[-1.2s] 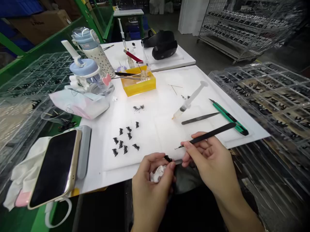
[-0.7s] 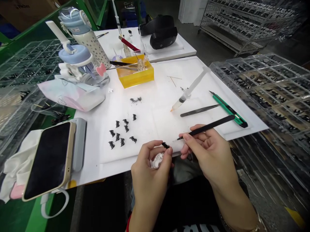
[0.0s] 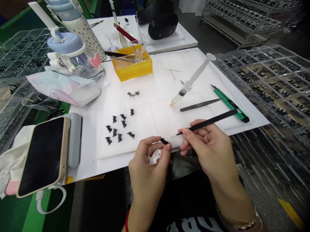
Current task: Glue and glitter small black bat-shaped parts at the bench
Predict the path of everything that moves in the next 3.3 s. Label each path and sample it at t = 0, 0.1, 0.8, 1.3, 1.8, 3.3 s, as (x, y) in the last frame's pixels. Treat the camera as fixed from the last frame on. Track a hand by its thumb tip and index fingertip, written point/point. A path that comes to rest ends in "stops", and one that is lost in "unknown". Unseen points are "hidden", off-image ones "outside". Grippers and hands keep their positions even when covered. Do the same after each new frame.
long black tweezers: (207, 122) (208, 123) (203, 131) (202, 131) (199, 129) (197, 128)
right hand: (184, 129)/(190, 125) (185, 129)/(191, 125) (177, 135)/(184, 133) (176, 136)/(184, 134) (179, 135)/(185, 130) (178, 134)/(184, 131)

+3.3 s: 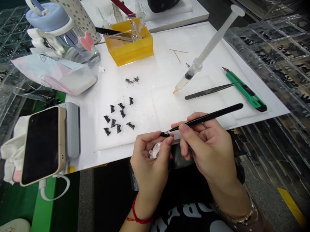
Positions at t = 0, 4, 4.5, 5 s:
long black tweezers: (205, 118) (204, 26) (208, 19) (229, 86)
small black bat-shaped part: (165, 135) hidden hidden (176, 125)
crumpled white tissue: (155, 151) hidden hidden (160, 142)
right hand: (182, 125)/(189, 121) (191, 47)/(196, 39) (194, 39)/(200, 32) (210, 107)/(215, 102)

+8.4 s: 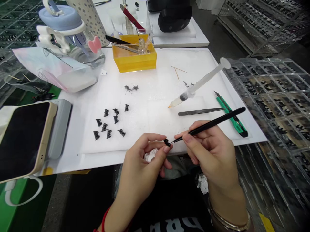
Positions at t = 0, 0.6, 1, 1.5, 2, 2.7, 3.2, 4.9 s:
long black tweezers: (209, 125) (209, 125) (213, 124) (208, 125) (209, 125) (208, 125) (225, 126) hidden
small black bat-shaped part: (167, 142) (168, 143) (168, 143) (168, 142) (169, 143) (169, 143) (162, 144) (172, 160)
crumpled white tissue: (150, 155) (150, 155) (150, 155) (151, 155) (151, 155) (151, 156) (137, 161) (122, 216)
left hand: (171, 147)/(165, 141) (171, 148)/(166, 143) (172, 146)/(165, 142) (172, 147)/(165, 142) (172, 146)/(166, 142) (171, 147)/(166, 142) (151, 148)/(152, 141) (159, 187)/(151, 183)
right hand: (184, 136)/(190, 132) (184, 136)/(191, 131) (188, 136)/(194, 131) (185, 136)/(191, 131) (186, 135)/(191, 132) (186, 136)/(191, 133) (214, 129)/(212, 126) unknown

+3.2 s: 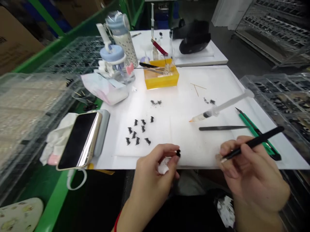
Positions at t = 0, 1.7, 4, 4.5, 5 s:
long black tweezers: (252, 144) hidden (229, 73) (233, 75) (227, 160)
small black bat-shaped part: (178, 153) (189, 172) (239, 102) stops
small black bat-shaped part: (152, 119) (152, 119) hidden hidden (174, 135)
crumpled white tissue: (164, 166) (164, 207) hidden hidden (165, 145)
left hand: (177, 156)/(177, 150) (193, 189)/(185, 185) unknown
right hand: (239, 145)/(237, 142) (279, 188)/(281, 183) (217, 84)/(221, 83) (223, 84)/(227, 81) (213, 155)/(205, 152)

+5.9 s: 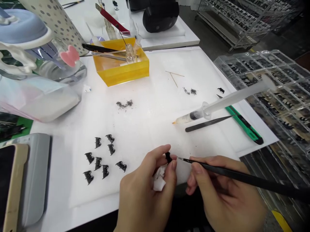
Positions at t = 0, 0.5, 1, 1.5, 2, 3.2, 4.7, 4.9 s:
long black tweezers: (247, 179) (240, 177) (245, 169) (228, 225) (198, 212) (229, 135) (226, 145) (225, 145)
small black bat-shaped part: (168, 157) (167, 159) (165, 158) (162, 163) (157, 164) (168, 163) (164, 164) (164, 164)
crumpled white tissue: (159, 179) (158, 180) (155, 178) (153, 187) (145, 192) (162, 187) (151, 189) (151, 189)
left hand: (169, 164)/(169, 148) (170, 165)/(171, 149) (172, 164)/(166, 152) (172, 168)/(161, 153) (170, 172)/(154, 153) (171, 170)/(169, 154) (171, 168)/(167, 157) (169, 168)/(166, 157)
right hand: (196, 169)/(204, 163) (195, 169)/(203, 164) (197, 164)/(203, 159) (199, 198)/(191, 190) outside (190, 152)/(192, 147) (189, 159)/(196, 152) (187, 160)/(194, 155)

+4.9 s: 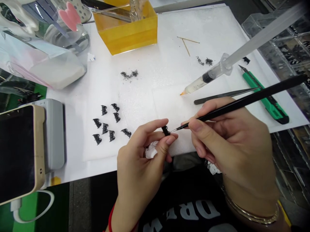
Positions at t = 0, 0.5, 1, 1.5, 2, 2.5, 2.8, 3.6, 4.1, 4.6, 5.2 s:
long black tweezers: (241, 103) (241, 110) (242, 114) (240, 111) (243, 109) (242, 111) (240, 108) (235, 107) (236, 106) (246, 114) (134, 43)
small black bat-shaped part: (166, 130) (165, 131) (165, 131) (166, 131) (167, 132) (167, 133) (167, 132) (168, 132) (168, 132) (167, 136) (170, 142)
crumpled white tissue: (151, 150) (151, 150) (151, 150) (151, 151) (152, 151) (153, 152) (152, 151) (153, 151) (153, 150) (153, 154) (161, 159)
left hand: (171, 135)/(168, 123) (173, 135)/(170, 126) (172, 136)/(169, 125) (171, 138)/(171, 126) (173, 139)/(172, 127) (173, 140)/(174, 127) (173, 139)/(170, 125) (174, 140)/(173, 126) (172, 139)/(172, 127) (172, 141)/(172, 131) (169, 154)/(174, 136)
right hand: (191, 123)/(200, 119) (190, 126)/(200, 122) (195, 128)/(204, 120) (193, 127)/(199, 120) (194, 127)/(200, 122) (193, 128)/(200, 123) (191, 127)/(200, 121) (191, 126)/(197, 119) (193, 126)/(197, 118) (203, 127)/(215, 111) (113, 69)/(119, 64)

